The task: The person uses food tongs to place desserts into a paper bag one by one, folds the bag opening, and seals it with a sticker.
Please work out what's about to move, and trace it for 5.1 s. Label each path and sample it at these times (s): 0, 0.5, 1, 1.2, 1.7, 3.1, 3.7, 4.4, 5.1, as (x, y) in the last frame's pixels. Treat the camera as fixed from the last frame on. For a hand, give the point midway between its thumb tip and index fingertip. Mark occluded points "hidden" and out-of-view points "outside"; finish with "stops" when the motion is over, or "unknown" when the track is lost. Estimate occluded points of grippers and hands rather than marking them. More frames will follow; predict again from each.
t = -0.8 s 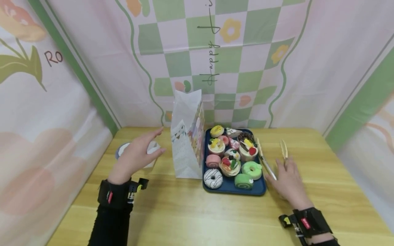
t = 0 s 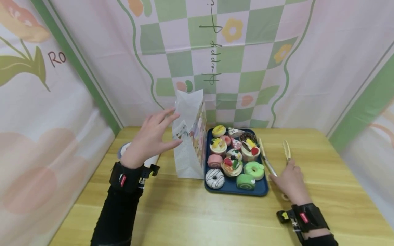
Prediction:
white printed paper bag: (190, 136) (190, 136) (189, 136) (189, 137) (185, 140) (173, 145) (170, 146) stops
cream-tipped food tongs: (277, 165) (277, 165) (277, 165) (278, 166) (282, 163) (278, 157) (273, 166) (269, 185) (268, 189)
left hand: (187, 128) (195, 129) (191, 128) (189, 129) (181, 131) (166, 140) (169, 149) (168, 156) (169, 156)
right hand: (289, 168) (286, 167) (285, 169) (286, 169) (293, 169) (289, 168) (287, 178) (287, 196) (284, 198)

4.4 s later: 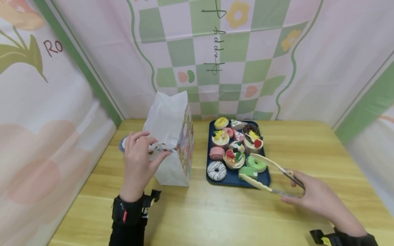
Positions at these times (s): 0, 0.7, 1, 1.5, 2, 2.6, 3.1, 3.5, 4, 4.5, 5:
cream-tipped food tongs: (274, 180) (274, 184) (273, 184) (274, 185) (277, 162) (259, 131) (239, 116) (215, 110) (190, 114) (189, 117) (204, 115)
green swiss roll cake: (247, 174) (247, 174) (248, 174) (248, 174) (247, 149) (228, 116) (207, 102) (184, 99) (163, 106) (163, 111) hidden
left hand: (169, 149) (170, 149) (170, 149) (168, 145) (165, 143) (165, 143) (166, 143) (165, 144) (166, 145) (165, 144) (164, 143)
right hand: (291, 191) (287, 192) (286, 191) (293, 198) (297, 176) (277, 142) (254, 125) (231, 120) (207, 123) (206, 123) (221, 125)

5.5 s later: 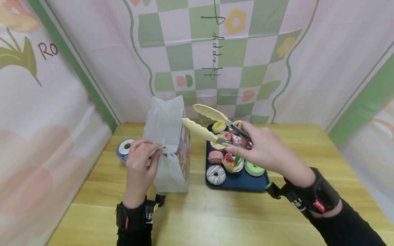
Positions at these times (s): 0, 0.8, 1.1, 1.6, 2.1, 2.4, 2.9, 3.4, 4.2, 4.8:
cream-tipped food tongs: (220, 130) (228, 149) (230, 157) (231, 169) (232, 176) (231, 179) (229, 185) stops
right hand: (237, 141) (246, 164) (246, 171) (245, 179) (247, 181) (246, 187) (244, 191) stops

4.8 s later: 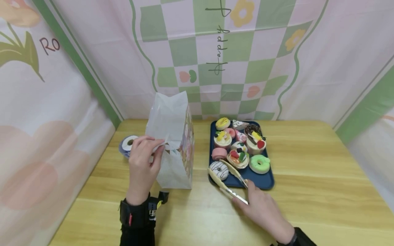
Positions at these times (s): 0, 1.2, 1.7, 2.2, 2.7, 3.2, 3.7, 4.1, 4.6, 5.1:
cream-tipped food tongs: (233, 182) (231, 166) (227, 157) (230, 145) (225, 131) (218, 123) (202, 122) (190, 122) (193, 121) (213, 122)
white striped donut: (219, 170) (214, 151) (209, 142) (210, 130) (204, 114) (195, 107) (177, 107) (165, 108) hidden hidden
right hand: (247, 191) (246, 179) (244, 171) (245, 160) (241, 145) (235, 139) (219, 136) (208, 132) (212, 133) (231, 137)

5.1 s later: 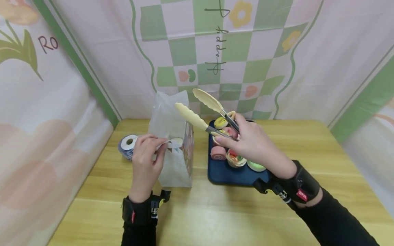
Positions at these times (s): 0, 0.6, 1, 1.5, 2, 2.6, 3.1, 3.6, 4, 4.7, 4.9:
cream-tipped food tongs: (213, 120) (229, 128) (239, 134) (253, 141) (265, 149) (275, 159) (280, 168) (277, 175) (275, 176) (276, 176) (279, 175)
green iced donut: (256, 165) (256, 165) (256, 165) (256, 165) (256, 165) (256, 165) (256, 165) (256, 165) (256, 165) (263, 160) (266, 159)
right hand: (230, 134) (245, 141) (255, 149) (269, 157) (280, 165) (287, 174) (295, 182) (293, 189) stops

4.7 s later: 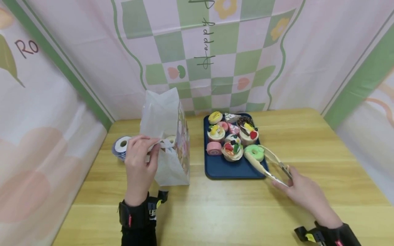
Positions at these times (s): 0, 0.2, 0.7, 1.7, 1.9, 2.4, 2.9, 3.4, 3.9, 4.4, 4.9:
cream-tipped food tongs: (273, 167) (275, 167) (279, 164) (280, 164) (281, 165) (282, 160) (272, 145) (242, 124) (205, 115) (186, 122) (186, 120)
green iced donut: (254, 153) (257, 151) (259, 146) (260, 146) (261, 146) (261, 139) (248, 123) (215, 105) (174, 97) (151, 108) (159, 131)
right hand: (287, 178) (290, 177) (294, 180) (296, 178) (298, 180) (298, 173) (287, 160) (258, 137) (224, 128) (204, 131) (202, 128)

